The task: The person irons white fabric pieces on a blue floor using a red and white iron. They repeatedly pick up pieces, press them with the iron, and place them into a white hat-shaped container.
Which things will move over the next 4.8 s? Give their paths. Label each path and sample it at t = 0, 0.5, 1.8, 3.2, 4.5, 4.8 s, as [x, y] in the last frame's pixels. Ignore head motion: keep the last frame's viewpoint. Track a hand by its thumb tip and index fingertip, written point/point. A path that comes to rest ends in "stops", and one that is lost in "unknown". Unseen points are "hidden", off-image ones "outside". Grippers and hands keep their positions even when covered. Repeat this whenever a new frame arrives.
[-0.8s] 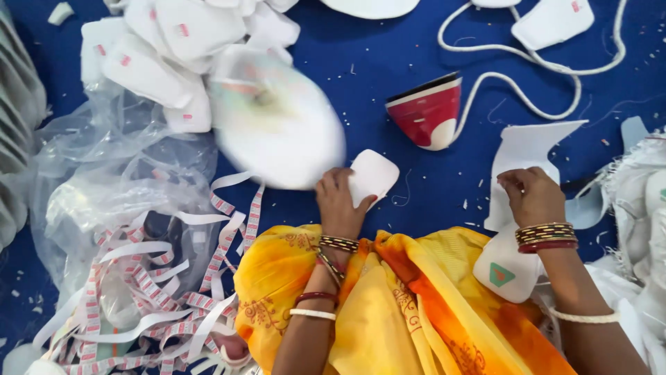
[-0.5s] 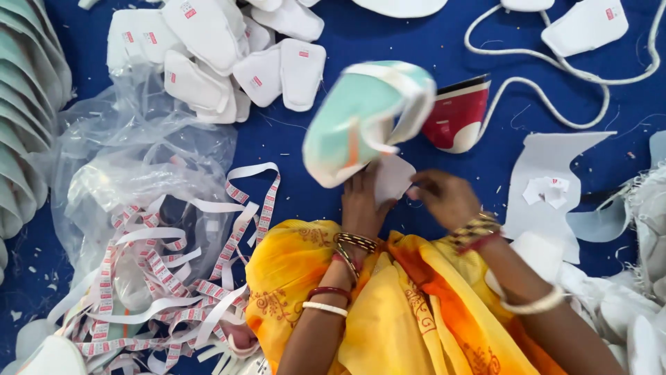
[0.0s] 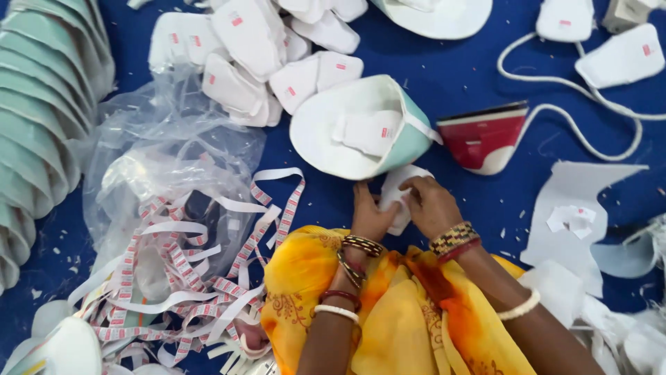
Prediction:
white and mint hat-shaped shoe upper: [360, 127] [355, 127] [346, 123] [335, 118] [405, 207] [407, 209]
left hand: [400, 202]/[367, 171] [355, 167]/[363, 163] [362, 177]/[356, 166] [330, 172]/[333, 161] [346, 185]/[346, 190] [350, 181]/[344, 193]
right hand: [405, 196]/[403, 189] [406, 209]/[403, 192] [406, 210]/[402, 192] [405, 208]/[402, 190] [465, 212]/[456, 203] [467, 213]/[455, 200]

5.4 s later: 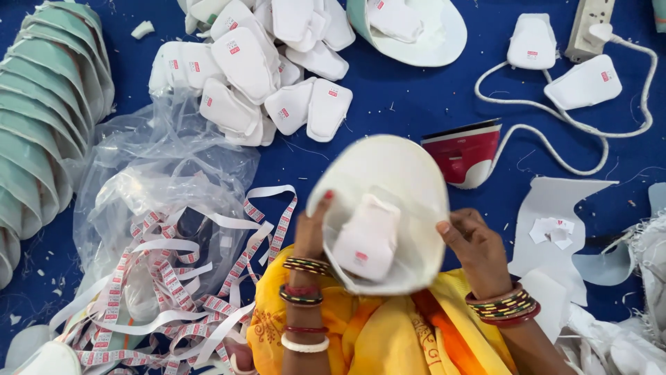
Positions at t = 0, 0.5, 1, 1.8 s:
white and mint hat-shaped shoe upper: [381, 215] [309, 246] [280, 270] [331, 82]
small red and white label: hidden [412, 237] [407, 245] [407, 257]
left hand: [327, 196]/[328, 202] [283, 198]/[303, 190] [295, 236]/[325, 242] [286, 126]/[295, 117]
right hand: [442, 226]/[435, 221] [416, 238]/[410, 226] [409, 247]/[405, 236] [409, 260]/[403, 250]

